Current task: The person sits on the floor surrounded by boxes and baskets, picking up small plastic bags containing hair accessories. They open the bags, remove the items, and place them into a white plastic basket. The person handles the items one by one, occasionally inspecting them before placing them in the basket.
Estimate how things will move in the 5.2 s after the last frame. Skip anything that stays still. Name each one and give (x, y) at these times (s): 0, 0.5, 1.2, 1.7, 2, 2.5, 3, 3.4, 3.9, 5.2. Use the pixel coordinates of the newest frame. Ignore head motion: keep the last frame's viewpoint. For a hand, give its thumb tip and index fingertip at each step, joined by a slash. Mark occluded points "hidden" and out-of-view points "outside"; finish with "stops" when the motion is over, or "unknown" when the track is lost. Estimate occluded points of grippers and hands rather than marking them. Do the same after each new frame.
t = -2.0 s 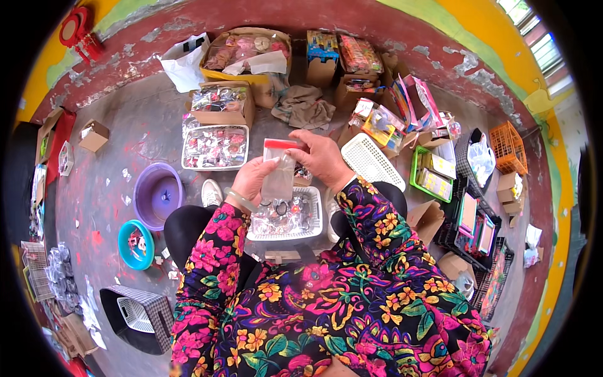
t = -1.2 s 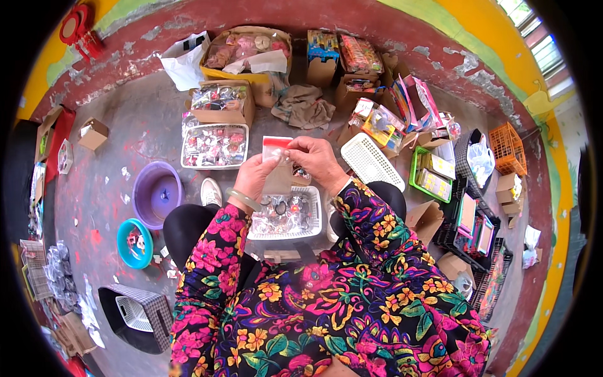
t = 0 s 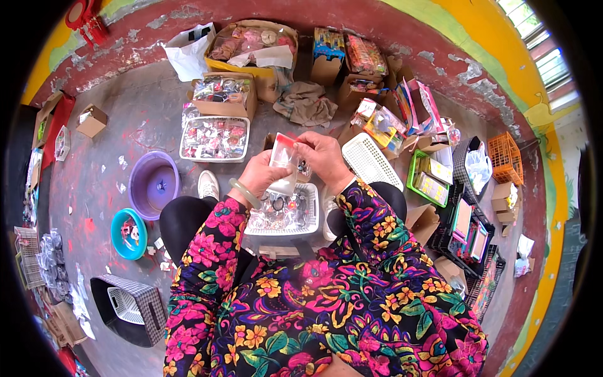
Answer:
stack of clear plastic bags with red strips: (284, 162) (282, 167) (284, 167) (341, 140) (375, 160) (376, 170) hidden hidden hidden hidden
single clear self-seal plastic bag: hidden hidden hidden hidden hidden hidden (275, 149) (288, 146) stops
left hand: (291, 169)/(291, 158) (289, 174)/(289, 166) (289, 179)/(289, 163) (283, 163)/(280, 152) (285, 169)/(284, 165) (286, 164)/(287, 161) (269, 135)/(271, 122) (279, 140)/(281, 143) stops
right hand: (299, 147)/(297, 146) (294, 155)/(292, 153) (332, 125)/(330, 125) (363, 138)/(362, 141) (385, 160)/(389, 167) (390, 143)/(389, 141) (285, 140)/(280, 141) (312, 120)/(309, 124) (305, 131)/(302, 134) (307, 139)/(305, 122)

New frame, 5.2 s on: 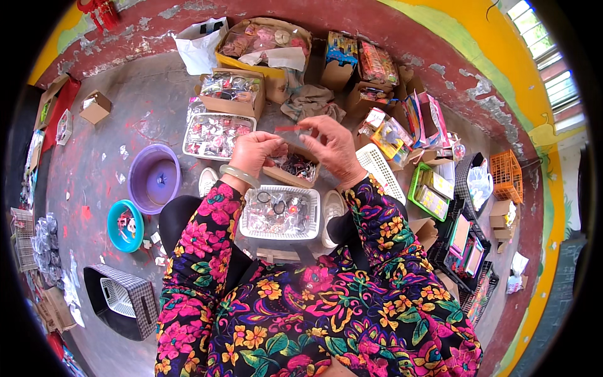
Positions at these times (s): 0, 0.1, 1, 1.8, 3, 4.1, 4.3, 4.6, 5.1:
single clear self-seal plastic bag: (288, 143) (289, 144) (298, 159) (293, 158) (295, 158) (263, 136) (261, 138) (269, 151) (276, 149)
thin red peel-off strip: (286, 129) (287, 129) hidden hidden hidden (264, 121) (262, 125) (269, 142) (276, 139)
left hand: (279, 139)/(281, 140) (280, 140)/(282, 141) (293, 150)/(298, 149) (291, 152)/(299, 144) (295, 148)/(305, 147) (254, 127)/(263, 125) (251, 130)/(259, 128) (254, 145)/(262, 141) (263, 143)/(271, 139)
right hand: (305, 139)/(305, 122) (300, 148)/(296, 130) (305, 153)/(306, 149) (299, 157)/(294, 153) (297, 164)/(294, 160) (317, 112)/(310, 106) (312, 148)/(308, 148) (308, 178)/(305, 172) (308, 164)/(310, 163)

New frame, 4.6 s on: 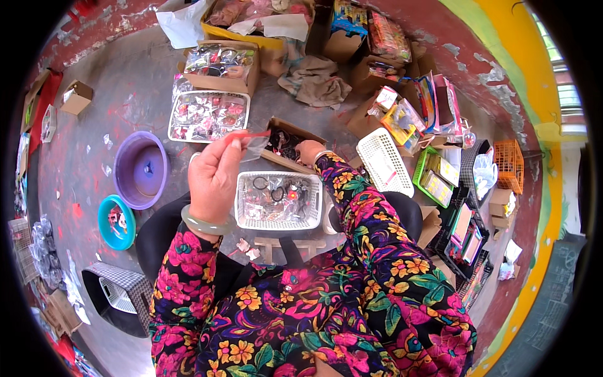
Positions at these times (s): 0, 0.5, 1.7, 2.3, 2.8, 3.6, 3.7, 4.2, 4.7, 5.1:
single clear self-seal plastic bag: (253, 147) (262, 143) (261, 129) (264, 138) (273, 149) (282, 154) (283, 155) (282, 158) stops
dark hair tie with pearl beads: hidden hidden (307, 108) (327, 89) (300, 127) (288, 134) (288, 134) (282, 129) (295, 139) (291, 144)
thin red peel-off strip: (253, 135) (261, 131) (260, 113) (264, 122) (271, 133) hidden hidden hidden hidden hidden
left hand: (234, 142)/(244, 133) (245, 137)/(255, 129) (248, 117)/(258, 118) (254, 126)/(266, 128) (269, 137)/(279, 137) (271, 142)/(281, 147) (270, 140)/(282, 144) (271, 136)/(288, 134) (278, 142)/(293, 140) (275, 141)/(289, 142)
right hand: (302, 157)/(298, 151) (302, 143)/(304, 141) (310, 117)/(307, 113) (338, 98)/(338, 92) (317, 133)/(307, 136) (304, 133)/(295, 128) (303, 136)/(293, 130) (298, 138)/(290, 117) (293, 148)/(291, 141) (297, 138)/(298, 134)

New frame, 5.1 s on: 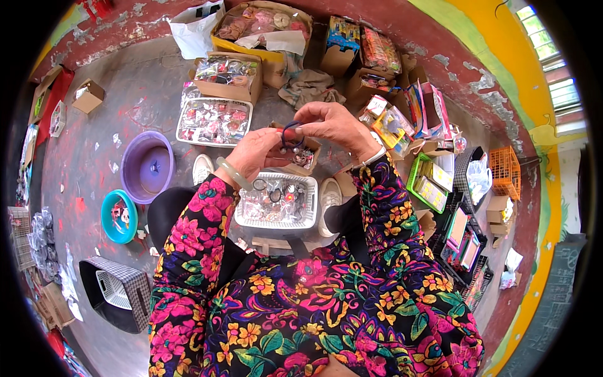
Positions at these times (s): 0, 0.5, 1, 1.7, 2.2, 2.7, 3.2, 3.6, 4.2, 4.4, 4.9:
single clear self-seal plastic bag: (289, 148) (288, 146) (288, 148) (286, 147) (285, 146) (283, 144) (283, 144) (280, 130) (293, 120) (283, 114) (281, 112)
dark hair tie with pearl beads: (293, 135) (293, 132) (289, 145) (287, 146) (285, 147) (284, 144) (284, 146) (281, 133) (293, 121) (283, 115) (281, 113)
thin red peel-off strip: hidden (284, 127) (285, 131) (286, 129) (283, 127) (283, 124) (282, 124) (272, 109) (294, 94) (283, 88) (275, 87)
left hand: (280, 133)/(291, 135) (279, 130)/(290, 132) (281, 132)/(291, 134) (277, 130)/(289, 131) (276, 128)/(289, 129) (276, 126)/(290, 125) (274, 126)/(287, 124) (260, 114)/(278, 111) (283, 129)/(288, 129) (277, 125)/(281, 124) (281, 129)/(284, 129)
right hand: (298, 129)/(299, 127) (301, 127)/(300, 125) (301, 135)/(298, 131) (303, 134)/(301, 132) (300, 142)/(298, 136) (297, 144)/(290, 132) (295, 139)/(289, 129) (295, 120)/(293, 118) (306, 107)/(301, 110) (297, 121)/(296, 124) (298, 123)/(295, 127)

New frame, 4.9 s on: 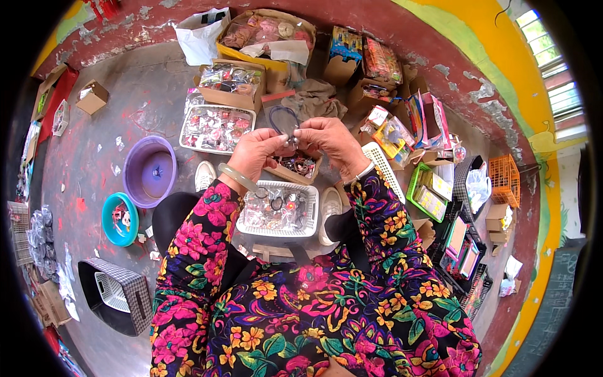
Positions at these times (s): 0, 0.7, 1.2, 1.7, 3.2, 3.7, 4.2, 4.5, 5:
single clear self-seal plastic bag: (284, 121) (285, 137) (291, 143) (291, 147) (289, 149) (291, 145) (270, 150) (259, 150) (260, 147)
dark hair tie with pearl beads: (284, 122) (285, 140) (291, 146) (291, 149) (289, 150) (291, 144) (271, 148) (260, 148) (262, 146)
thin red peel-off strip: (278, 96) (281, 115) (287, 119) (285, 126) (300, 132) (393, 146) (407, 258) hidden hidden
left hand: (283, 137)/(285, 138) (275, 126)/(283, 126) (275, 127)/(286, 127) (277, 131)/(288, 130) (286, 137)/(297, 138) (277, 127)/(290, 127) (257, 128)/(268, 127) (249, 125)/(259, 126) (248, 125)/(258, 126)
right hand: (299, 132)/(297, 135) (298, 125)/(296, 126) (307, 117)/(301, 124) (303, 126)/(300, 121) (308, 126)/(306, 126) (406, 144)/(403, 141) (413, 255)/(411, 255) (392, 274)/(392, 270) (390, 274)/(391, 271)

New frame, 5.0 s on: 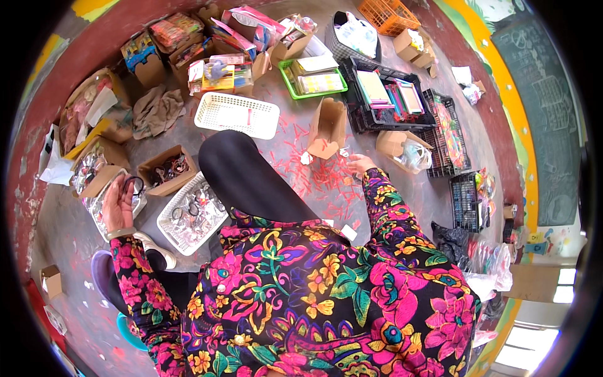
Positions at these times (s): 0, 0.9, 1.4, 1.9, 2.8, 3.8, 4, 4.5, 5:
right hand: (346, 162)/(347, 158) (361, 147)/(358, 153) (165, 128)/(162, 121) (123, 163)/(122, 166) (126, 165)/(125, 166) (128, 167)/(123, 170) (132, 163)/(127, 169) (135, 162)/(130, 170) (120, 169)/(119, 171)

